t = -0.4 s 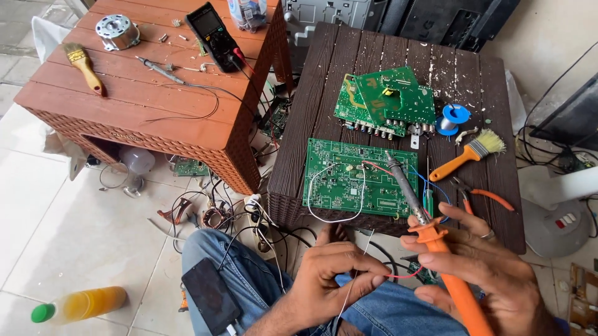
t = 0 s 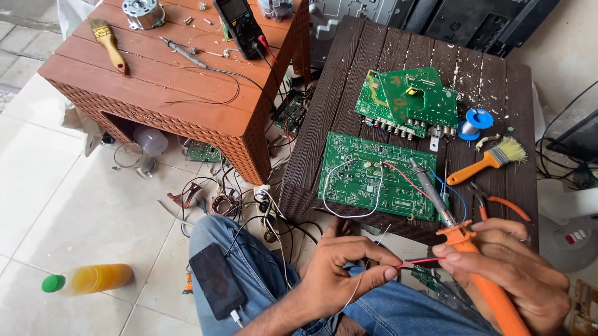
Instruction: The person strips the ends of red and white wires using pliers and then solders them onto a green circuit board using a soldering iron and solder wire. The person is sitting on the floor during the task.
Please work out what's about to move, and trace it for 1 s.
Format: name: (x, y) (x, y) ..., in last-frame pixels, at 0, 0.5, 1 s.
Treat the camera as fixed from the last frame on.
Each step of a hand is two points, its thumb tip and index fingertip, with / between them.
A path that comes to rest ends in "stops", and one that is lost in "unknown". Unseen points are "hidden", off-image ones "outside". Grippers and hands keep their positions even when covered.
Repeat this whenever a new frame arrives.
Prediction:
orange soldering iron: (467, 250) (482, 239) hidden
red wire: (422, 260) (427, 254) (429, 248)
thin silver solder wire: (358, 284) (361, 288) (327, 292)
left hand: (395, 273)/(396, 268) (388, 267)/(392, 261) (372, 266)/(376, 263)
right hand: (446, 268)/(451, 246) (467, 254)/(460, 243) (454, 249)/(447, 226)

